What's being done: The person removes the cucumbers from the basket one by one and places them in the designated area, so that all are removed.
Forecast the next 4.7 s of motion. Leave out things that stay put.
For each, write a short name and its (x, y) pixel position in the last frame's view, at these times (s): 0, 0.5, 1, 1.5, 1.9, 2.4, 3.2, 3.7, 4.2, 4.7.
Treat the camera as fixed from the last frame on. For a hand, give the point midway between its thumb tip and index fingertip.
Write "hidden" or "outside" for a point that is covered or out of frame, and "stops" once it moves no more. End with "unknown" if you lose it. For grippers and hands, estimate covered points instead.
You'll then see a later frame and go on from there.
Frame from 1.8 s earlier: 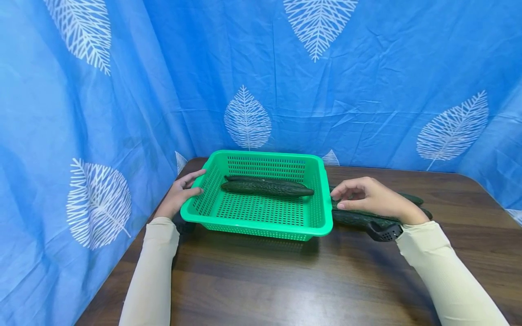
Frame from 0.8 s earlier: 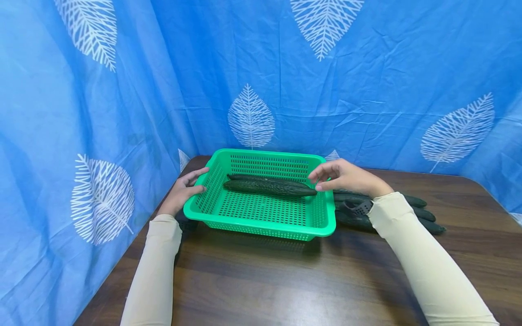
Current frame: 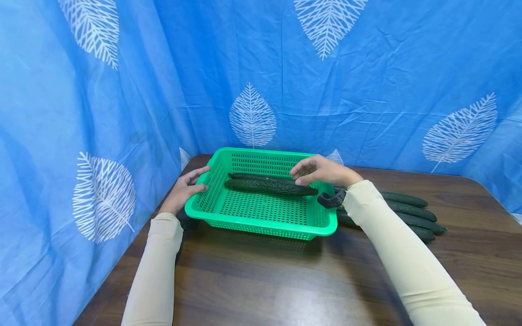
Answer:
thick bumpy green cucumber: (271, 187) (271, 187) (271, 187) (271, 187) (271, 187) (271, 187) (268, 186) (267, 181) stops
right hand: (295, 179) (285, 174) (275, 173) (271, 179) (273, 184) (273, 189) (273, 186) (272, 180) (274, 176) (277, 177)

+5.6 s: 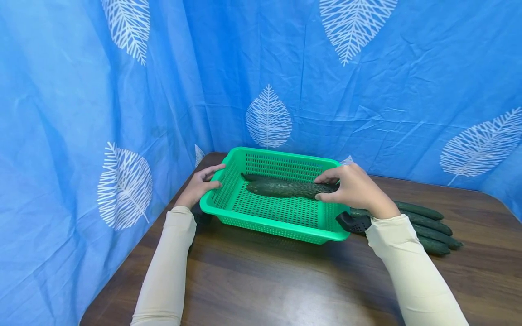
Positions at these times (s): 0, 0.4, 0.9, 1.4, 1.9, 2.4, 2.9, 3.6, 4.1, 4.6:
thick bumpy green cucumber: (299, 189) (313, 195) (330, 202) (344, 207) (360, 212) (377, 218) (392, 226) (406, 239) (402, 243) (401, 243)
right hand: (317, 191) (330, 199) (348, 207) (363, 213) (378, 218) (397, 226) (410, 233) (429, 250) (418, 251) (406, 249)

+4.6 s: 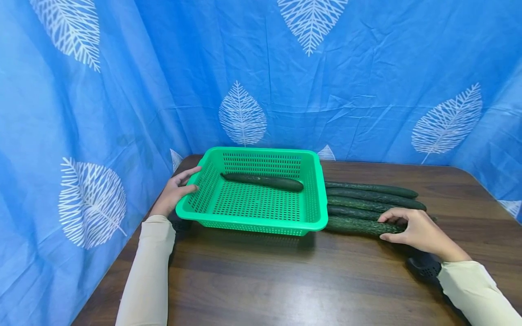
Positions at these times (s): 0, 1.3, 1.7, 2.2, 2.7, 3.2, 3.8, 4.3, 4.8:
right hand: (383, 231) (376, 226) (369, 219) (357, 216) (339, 208) (324, 197) (307, 187) (293, 174) (284, 167)

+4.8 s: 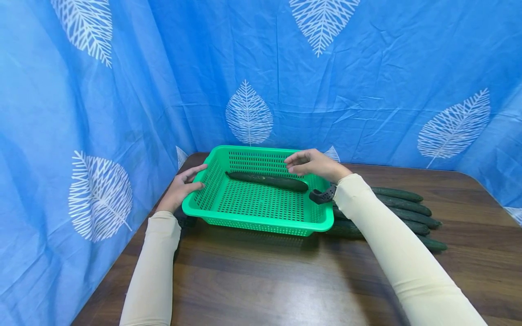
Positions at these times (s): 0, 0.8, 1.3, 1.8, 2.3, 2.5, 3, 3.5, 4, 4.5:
slender dark green cucumber: (268, 180) (268, 180) (268, 180) (268, 180) (268, 180) (268, 180) (266, 182) (266, 180) (264, 175) (263, 168)
right hand: (290, 167) (279, 162) (275, 167) (275, 173) (275, 178) (274, 181) (272, 184) (271, 182) (268, 177) (268, 169)

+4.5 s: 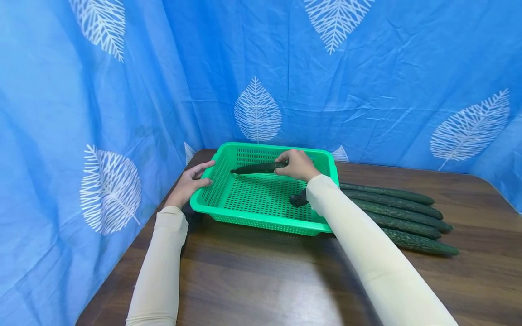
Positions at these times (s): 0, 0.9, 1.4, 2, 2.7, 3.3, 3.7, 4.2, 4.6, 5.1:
slender dark green cucumber: (272, 167) (274, 164) (276, 167) (284, 174) (306, 196) (324, 212) (335, 221) (349, 226) (364, 233) (377, 242)
right hand: (276, 167) (281, 165) (288, 167) (299, 175) (324, 199) (344, 216) (353, 225) (367, 231) (382, 238) (394, 246)

